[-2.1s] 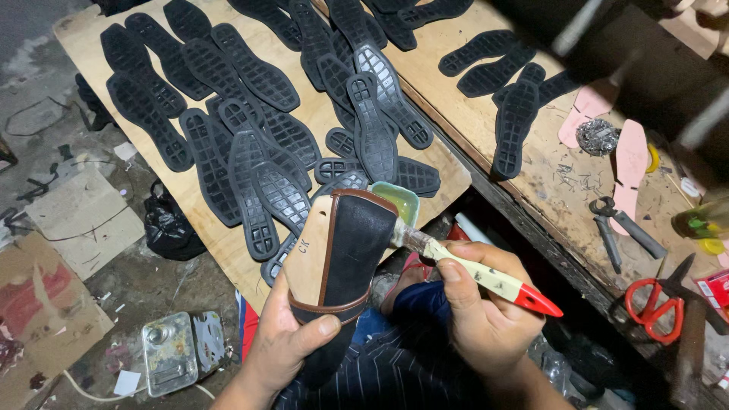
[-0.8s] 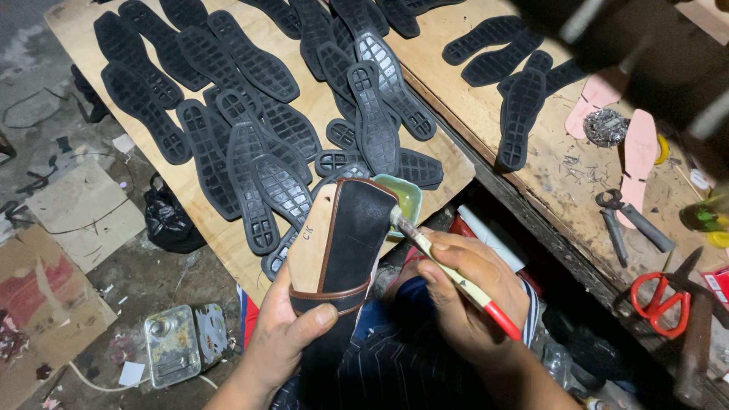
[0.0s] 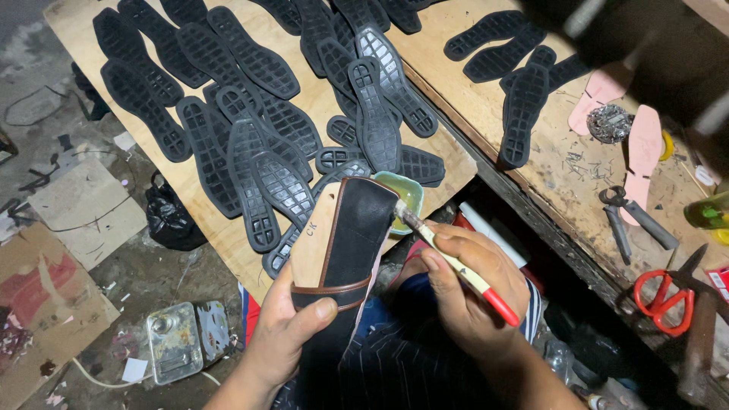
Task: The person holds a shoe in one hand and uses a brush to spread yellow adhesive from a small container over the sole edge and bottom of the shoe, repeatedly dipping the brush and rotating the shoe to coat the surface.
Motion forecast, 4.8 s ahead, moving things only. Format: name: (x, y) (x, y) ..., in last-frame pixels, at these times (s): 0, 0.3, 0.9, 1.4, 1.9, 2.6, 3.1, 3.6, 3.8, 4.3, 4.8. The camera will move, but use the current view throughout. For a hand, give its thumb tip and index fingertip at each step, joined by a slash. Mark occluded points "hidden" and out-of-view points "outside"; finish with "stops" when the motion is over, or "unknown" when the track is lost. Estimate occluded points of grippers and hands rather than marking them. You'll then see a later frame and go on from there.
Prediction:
cream brush with red-tipped handle: (457, 264) (453, 266) (441, 267) (435, 277) (446, 285) (439, 286) (443, 294) (444, 285) (442, 291) (454, 286) (448, 286)
left hand: (328, 302)/(332, 246) (329, 301)/(332, 245) (328, 294)/(343, 250) (330, 291)/(345, 253) (320, 284)/(350, 262) (325, 289)/(350, 254) (323, 285)/(347, 250) (328, 288)/(348, 249) (327, 288)/(349, 251) (334, 292)/(343, 245) (329, 285)/(343, 244)
right hand: (427, 253)/(443, 239) (422, 258)/(436, 241) (411, 260)/(426, 243) (409, 274)/(421, 255) (419, 282)/(428, 265) (412, 282)/(421, 267) (415, 291)/(422, 278) (418, 281)/(427, 266) (414, 288)/(423, 273) (425, 286)/(431, 273) (420, 285)/(426, 270)

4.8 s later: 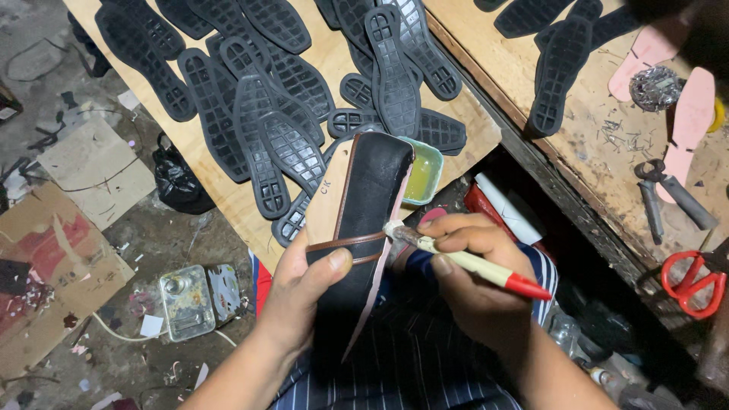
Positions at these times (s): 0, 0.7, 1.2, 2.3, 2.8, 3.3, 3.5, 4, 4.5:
black shoe with brown trim on a wooden last: (353, 239) (357, 239) (354, 237) (325, 244) (345, 238) (356, 233) (353, 228) stops
cream brush with red-tipped handle: (467, 261) (460, 275) (448, 289) (444, 165) (474, 218) (470, 237) (462, 253) (465, 245) (450, 271)
left hand: (342, 255)/(357, 213) (340, 242)/(371, 225) (337, 235)/(369, 225) (287, 231)/(328, 224) (318, 222)/(364, 230) (330, 233)/(369, 224) (333, 235)/(360, 215) stops
right hand: (437, 259)/(445, 244) (429, 266)/(440, 253) (417, 285)/(426, 271) (435, 170)/(437, 160) (464, 228)/(462, 211) (446, 241)/(452, 226) (436, 255)/(445, 240) (439, 252)/(445, 235) (419, 270)/(429, 259)

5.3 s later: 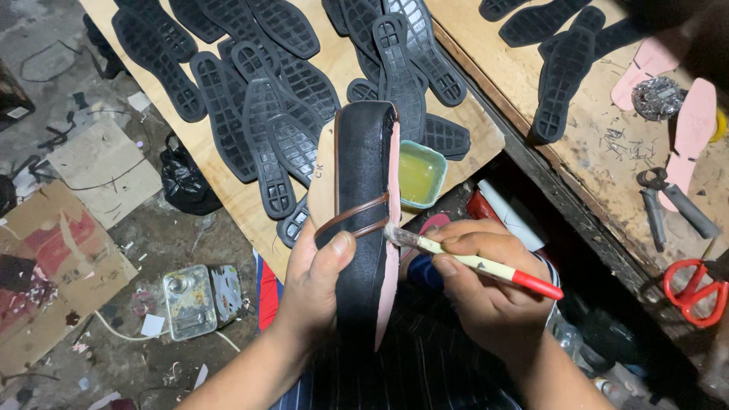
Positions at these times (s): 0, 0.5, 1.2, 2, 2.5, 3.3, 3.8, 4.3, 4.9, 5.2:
black shoe with brown trim on a wooden last: (358, 221) (341, 209) (354, 209) (349, 203) (356, 203) (358, 205) (355, 198) (371, 208) (368, 203) (361, 203)
cream brush with red-tipped handle: (472, 262) (470, 294) (469, 264) (471, 289) (464, 269) (465, 297) (468, 322) (496, 270) (477, 285) (467, 303)
left hand: (345, 236)/(365, 200) (327, 226)/(344, 186) (345, 234)/(358, 188) (343, 227)/(343, 187) (353, 234)/(344, 180) (352, 225)/(346, 176) (353, 213)/(345, 172) (362, 223)/(368, 172) (363, 225)/(357, 171) (359, 217)/(357, 176)
right hand: (443, 263)/(454, 247) (435, 291)/(445, 281) (442, 265)/(454, 246) (442, 280)/(455, 268) (434, 265)/(448, 251) (421, 289)/(428, 273) (416, 313)/(419, 292) (456, 260)/(463, 245) (432, 275)/(439, 255) (421, 295)/(429, 273)

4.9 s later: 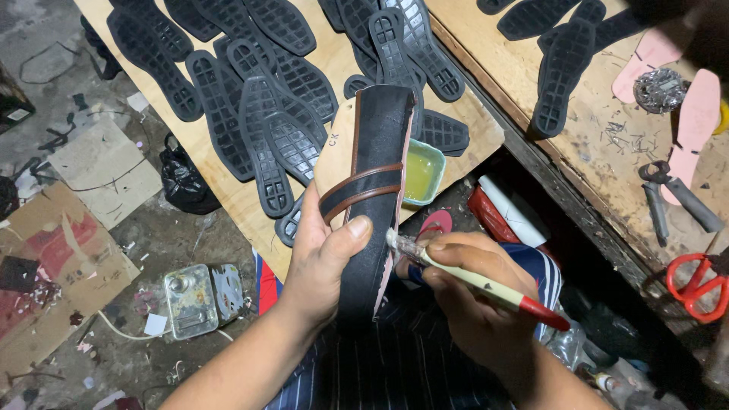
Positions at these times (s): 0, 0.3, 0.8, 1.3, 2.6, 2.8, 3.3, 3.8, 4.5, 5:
black shoe with brown trim on a wooden last: (366, 200) (359, 200) (364, 207) (362, 205) (355, 203) (354, 204) (364, 213) (348, 248) (286, 233) (286, 260)
cream brush with red-tipped handle: (476, 281) (466, 300) (472, 288) (476, 279) (462, 301) (461, 312) (485, 289) (483, 182) (468, 182) (434, 172)
left hand: (360, 222)/(355, 168) (357, 214)/(355, 173) (361, 194)/(373, 177) (362, 191)/(367, 175) (355, 187)/(361, 181) (352, 185)/(358, 181) (337, 196)/(321, 150) (282, 191)/(385, 222) (285, 276)/(267, 194) (324, 307)/(307, 232)
right hand: (431, 272)/(438, 252) (421, 292)/(428, 270) (429, 281)/(438, 261) (431, 272)/(437, 253) (419, 287)/(424, 271) (423, 300)/(420, 273) (447, 276)/(448, 260) (449, 246)/(486, 150) (435, 247)/(472, 152) (427, 181)/(427, 170)

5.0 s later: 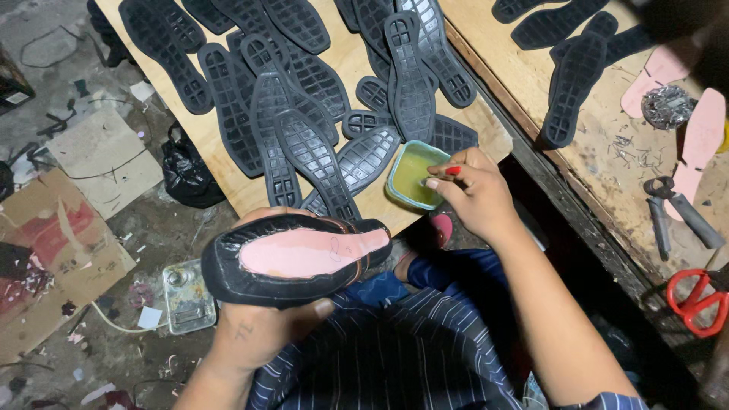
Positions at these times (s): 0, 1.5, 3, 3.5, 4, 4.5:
black shoe with brown trim on a wooden last: (296, 259) (360, 220) (354, 217) (353, 216) (370, 244) (374, 253)
cream brush with red-tipped handle: (442, 177) (487, 274) (485, 301) (481, 318) (507, 301) (495, 297)
left hand: (332, 307)/(318, 232) (393, 264)/(364, 200) (390, 261)/(363, 191) (394, 266)/(360, 188) (387, 288)/(365, 193) (392, 295)/(368, 190)
right hand: (434, 185)/(435, 174) (455, 278)/(462, 257) (445, 297)/(452, 278) (430, 300)/(446, 289) (459, 293)/(475, 273) (449, 288)/(463, 268)

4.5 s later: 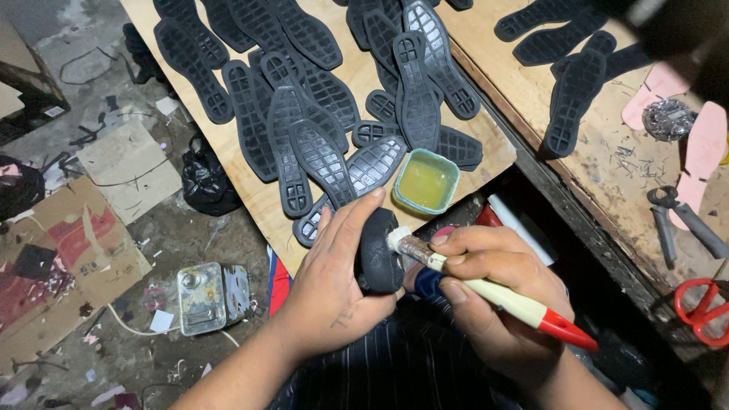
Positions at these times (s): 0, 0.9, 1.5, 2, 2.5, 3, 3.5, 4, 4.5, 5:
black shoe with brown trim on a wooden last: (378, 251) (384, 262) (383, 258) (382, 255) (386, 255) (386, 254) (384, 255) (360, 245) (325, 243) (358, 220)
cream brush with red-tipped handle: (491, 290) (486, 288) (481, 296) (472, 306) (473, 288) (470, 293) (492, 279) (495, 185) (468, 170) (516, 187)
left hand: (396, 293)/(374, 191) (404, 313)/(374, 193) (405, 309)/(366, 190) (407, 311)/(374, 197) (411, 309)/(377, 195) (410, 309)/(375, 199) (403, 305)/(368, 194) (330, 225)/(342, 195) (275, 221)/(324, 215) (343, 241)/(346, 183)
right hand: (448, 282)/(461, 262) (446, 281)/(458, 264) (443, 288)/(451, 272) (435, 294)/(438, 286) (435, 279)/(442, 266) (435, 282)/(441, 271) (450, 276)/(456, 262) (476, 190)/(472, 181) (457, 176)/(458, 169) (510, 195)/(505, 180)

